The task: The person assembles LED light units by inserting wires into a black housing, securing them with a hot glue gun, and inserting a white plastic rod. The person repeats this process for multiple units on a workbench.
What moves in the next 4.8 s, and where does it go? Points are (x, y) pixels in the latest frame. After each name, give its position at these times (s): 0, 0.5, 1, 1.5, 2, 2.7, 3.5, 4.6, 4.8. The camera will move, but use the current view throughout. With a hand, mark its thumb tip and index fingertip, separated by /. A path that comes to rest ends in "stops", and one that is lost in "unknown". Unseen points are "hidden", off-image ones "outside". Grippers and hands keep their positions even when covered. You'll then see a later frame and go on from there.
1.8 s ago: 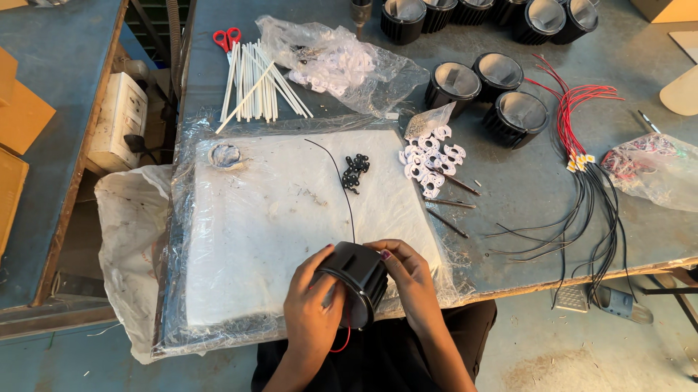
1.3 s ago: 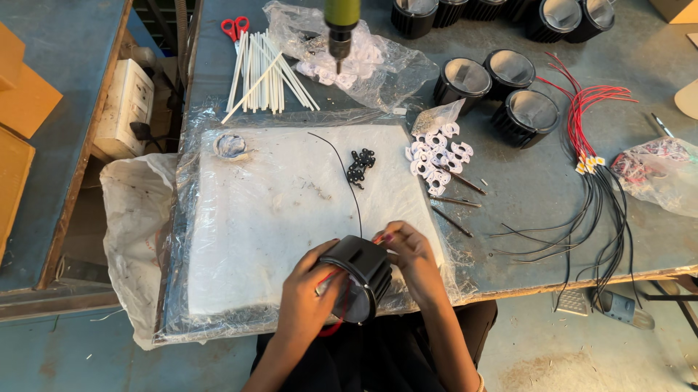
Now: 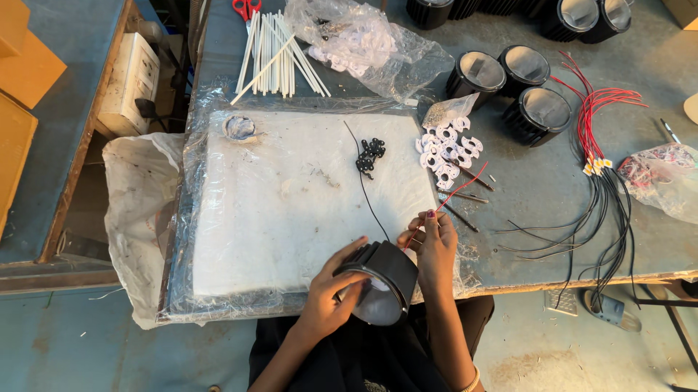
black finned lamp housing: (380, 281) (378, 278) (383, 274) (383, 270) (384, 269) (383, 264) (376, 264) (358, 196) (358, 208)
LED chip with red and black wires: (380, 283) (379, 277) (383, 269) (383, 264) (382, 262) (380, 259) (417, 200) (378, 163) (381, 185)
left hand: (360, 282)/(372, 273) (355, 273)/(364, 274) (358, 269)/(350, 226) (359, 265)/(349, 226) (362, 259)/(348, 233) (366, 253)/(357, 227) (371, 259)/(361, 231) (333, 234)/(340, 184) (315, 207)/(323, 184)
right hand: (431, 214)/(420, 220) (421, 214)/(409, 224) (430, 201)/(416, 209) (417, 231)/(408, 238) (418, 222)/(409, 236) (419, 213)/(410, 225) (414, 209)/(402, 223) (372, 177)/(369, 186) (367, 204)/(365, 212)

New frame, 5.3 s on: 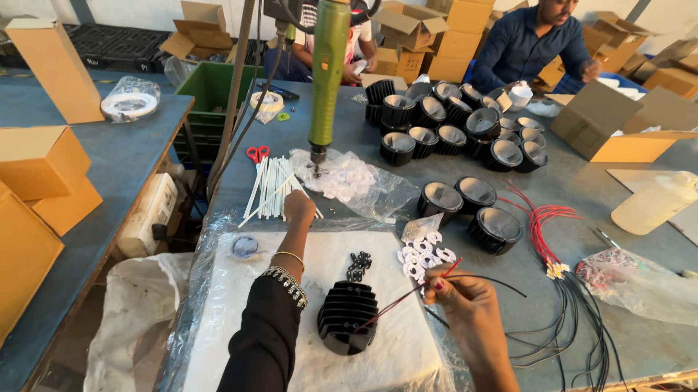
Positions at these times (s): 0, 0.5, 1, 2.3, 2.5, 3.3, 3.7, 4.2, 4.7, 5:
LED chip with red and black wires: (425, 285) (435, 307) (356, 362) (356, 352) (355, 354) (378, 334) (378, 266) (374, 289) (372, 297) hidden
white plastic sleeve rod: (304, 195) (316, 216) (308, 242) (309, 240) (319, 253) (396, 189) (493, 167) (466, 192) (473, 209) (422, 235)
left hand: (310, 194)/(305, 195) (315, 230)/(317, 235) (313, 280)/(328, 275) (339, 298)/(348, 295) (340, 297)/(351, 297) (372, 311)/(375, 279) (372, 287)/(386, 298) (362, 322)/(369, 317) stops
right hand: (439, 283)/(430, 277) (439, 303)/(420, 306) (363, 373)/outside (376, 325)/(371, 352) (377, 325)/(364, 349) (400, 296)/(394, 293) (396, 250)/(394, 246) (382, 276)/(381, 271) (380, 282)/(383, 278) (363, 313)/(358, 301)

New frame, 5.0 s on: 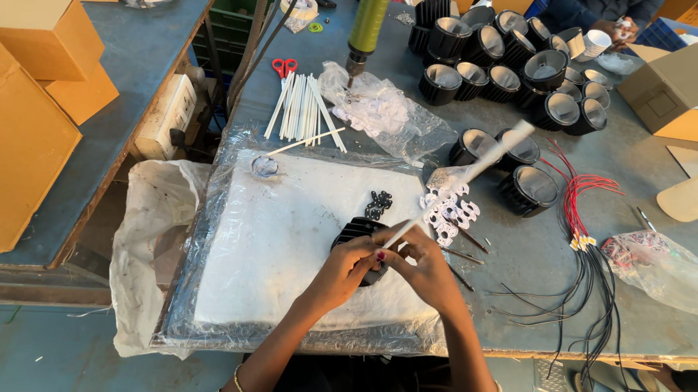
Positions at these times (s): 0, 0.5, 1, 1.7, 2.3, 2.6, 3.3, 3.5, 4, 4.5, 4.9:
black finned lamp housing: (361, 249) (365, 250) (361, 250) (360, 251) (365, 249) (367, 250) (368, 251) (365, 250) (363, 250) (366, 265) (378, 290)
white plastic sleeve rod: (458, 185) (447, 214) (413, 234) (378, 226) (355, 235) (434, 274) (349, 206) (390, 252) (400, 243) (392, 195) (381, 216)
left hand: (379, 257)/(385, 257) (372, 271)/(380, 263) (364, 273)/(362, 261) (362, 274)/(361, 260) (357, 271)/(364, 261) (367, 275)/(361, 267) (357, 268)/(367, 263) (354, 274)/(367, 267) (368, 292)/(341, 213) (370, 287)/(350, 232) (331, 242)/(369, 264)
right hand: (380, 254)/(377, 242) (386, 258)/(388, 247) (365, 265)/(372, 260) (360, 263)/(368, 250) (352, 388)/(353, 377) (347, 337)/(351, 329) (370, 370)/(369, 358) (370, 280)/(375, 256) (360, 257)/(367, 252) (364, 269)/(371, 255) (398, 301)/(381, 234)

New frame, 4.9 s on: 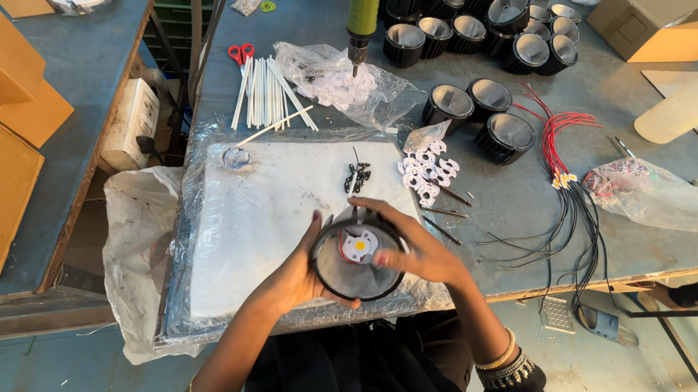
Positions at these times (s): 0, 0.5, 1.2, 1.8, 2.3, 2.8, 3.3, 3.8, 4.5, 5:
black finned lamp housing: (359, 256) (347, 262) (301, 266) (301, 281) (343, 293) (358, 291) (359, 291) (365, 284) (372, 279) (371, 280)
LED chip with red and black wires: (359, 245) (349, 252) (323, 266) (303, 277) (353, 284) (370, 285) (373, 282) (369, 275) stops
white plastic sleeve rod: (354, 185) (358, 191) (331, 199) (359, 205) (402, 203) (418, 205) (421, 207) (417, 206) (404, 221) (401, 226)
left hand: (310, 218)/(355, 235) (327, 253)/(340, 243) (281, 259)/(290, 250) (282, 268)/(290, 260) (329, 288)/(337, 275) (343, 284)/(352, 273) (342, 279)/(352, 266) (346, 277)/(359, 262) (353, 266)/(361, 258) (351, 260)/(360, 253)
right hand: (377, 262)/(356, 202) (365, 257)/(356, 211) (361, 209)/(345, 199) (409, 170)/(403, 169) (438, 154)/(436, 157) (451, 156)/(449, 158) (452, 171)/(450, 170) (451, 183)/(429, 177) (383, 250)/(381, 243) (385, 247)/(376, 242)

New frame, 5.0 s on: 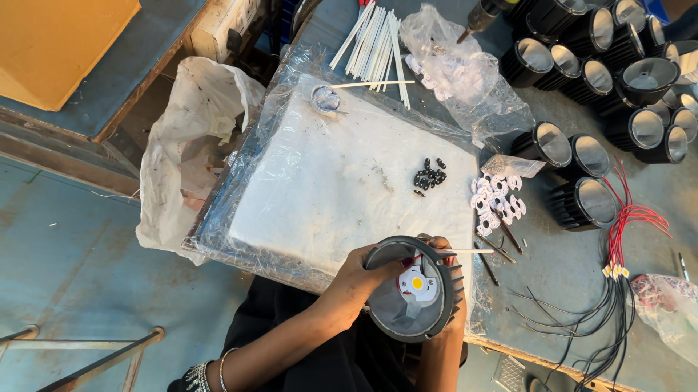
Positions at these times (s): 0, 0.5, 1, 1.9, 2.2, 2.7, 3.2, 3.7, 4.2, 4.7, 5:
black finned lamp housing: (411, 289) (383, 285) (350, 278) (374, 233) stops
white plastic sleeve rod: (465, 252) (505, 283) (488, 331) (377, 281) (377, 282) (372, 273) stops
green electric screwdriver: (485, 13) (485, 13) (485, 13) (485, 13) (485, 13) (545, 5) (553, 118) (491, 160) (483, 169) (526, 159) (513, 162)
left hand: (405, 263)/(412, 258) (373, 259)/(395, 266) (350, 254)/(392, 272) (373, 285)/(370, 194) (374, 280)/(390, 223) (375, 283)/(388, 234) stops
right hand: (438, 264)/(429, 254) (449, 269)/(432, 254) (414, 280)/(404, 260) (366, 271)/(393, 226) (386, 294)/(386, 246) outside (470, 138)/(486, 122) (429, 171)/(439, 160) (419, 181)/(427, 171) (453, 172)/(463, 162) (445, 175)/(454, 166)

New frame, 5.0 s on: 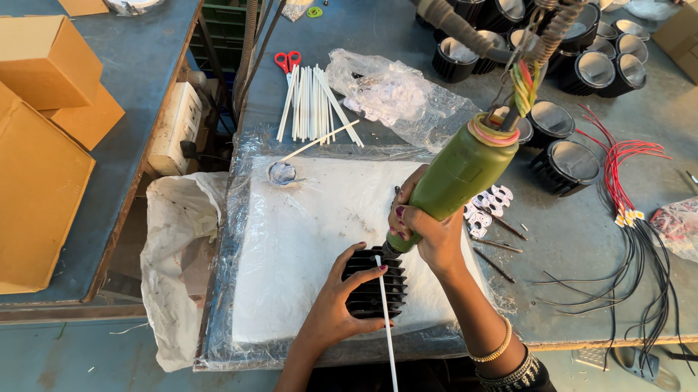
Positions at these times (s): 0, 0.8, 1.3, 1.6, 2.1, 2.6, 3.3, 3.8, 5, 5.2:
green electric screwdriver: (455, 180) (433, 179) (453, 166) (431, 179) (425, 182) (531, 56) (372, 7) stops
small black cable clamp: (401, 223) (401, 223) (401, 223) (401, 223) (401, 223) (401, 223) (399, 220) (378, 250) stops
left hand: (390, 327)/(385, 271) (389, 327)/(384, 271) (388, 325)/(384, 274) (388, 327)/(384, 275) (387, 325)/(383, 275) (388, 322)/(383, 272) (386, 323)/(382, 273) (388, 326)/(384, 274) (366, 260)/(377, 244) (378, 257)/(384, 252)
right hand: (403, 211)/(408, 199) (388, 214)/(393, 203) (401, 200)/(405, 186) (387, 208)/(391, 195) (383, 219)/(384, 205) (469, 71)/(464, 69) (401, 225)/(400, 218) (392, 259)/(385, 249) (398, 269)/(387, 260) (399, 270)/(386, 260)

